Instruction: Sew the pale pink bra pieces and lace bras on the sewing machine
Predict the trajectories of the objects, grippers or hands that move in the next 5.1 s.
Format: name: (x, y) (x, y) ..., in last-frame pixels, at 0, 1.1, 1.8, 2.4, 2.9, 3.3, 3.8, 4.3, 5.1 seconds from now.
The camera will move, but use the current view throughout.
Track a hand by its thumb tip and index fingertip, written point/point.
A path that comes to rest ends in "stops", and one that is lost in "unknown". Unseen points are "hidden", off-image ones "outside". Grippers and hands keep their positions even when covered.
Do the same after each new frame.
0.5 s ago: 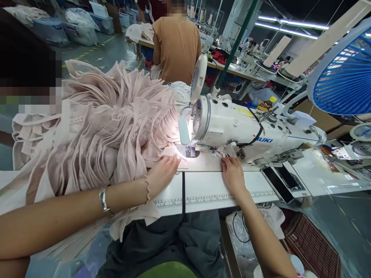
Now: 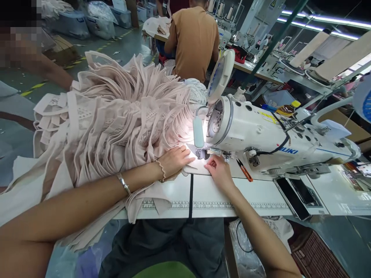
pale pink bra piece: (183, 150) (194, 155) (199, 160) (198, 160) (203, 164) (203, 164) (204, 164) (202, 162) (202, 160)
left hand: (187, 160)/(192, 159) (189, 160)/(196, 157) (195, 170)/(202, 163) (195, 163)/(197, 162) (199, 167)/(201, 164) (199, 167)/(201, 163) (199, 165)/(202, 162) (198, 164)/(202, 161) (196, 162)/(198, 162)
right hand: (208, 164)/(208, 166) (205, 161)/(205, 162) (206, 162)/(204, 164) (201, 166)/(199, 158) (210, 163)/(200, 156) stops

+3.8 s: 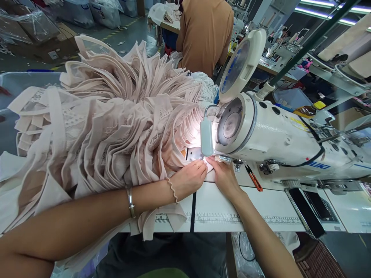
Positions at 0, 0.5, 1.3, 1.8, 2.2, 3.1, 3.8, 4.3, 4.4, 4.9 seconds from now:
pale pink bra piece: (209, 169) (207, 167) (207, 164) (201, 163) (204, 163) (202, 164) stops
left hand: (204, 172)/(207, 167) (203, 170)/(207, 165) (201, 167)/(202, 166) (196, 161)/(196, 163) (197, 163)/(201, 163) (199, 166)/(197, 170) (201, 165)/(197, 171) (200, 165)/(196, 172) (200, 165)/(197, 172) (196, 166)/(197, 168)
right hand: (216, 167)/(205, 159) (217, 167)/(205, 158) (217, 168)/(204, 158) (216, 169)/(203, 162) (217, 167)/(208, 163) (210, 168)/(205, 171) (215, 173)/(204, 169) stops

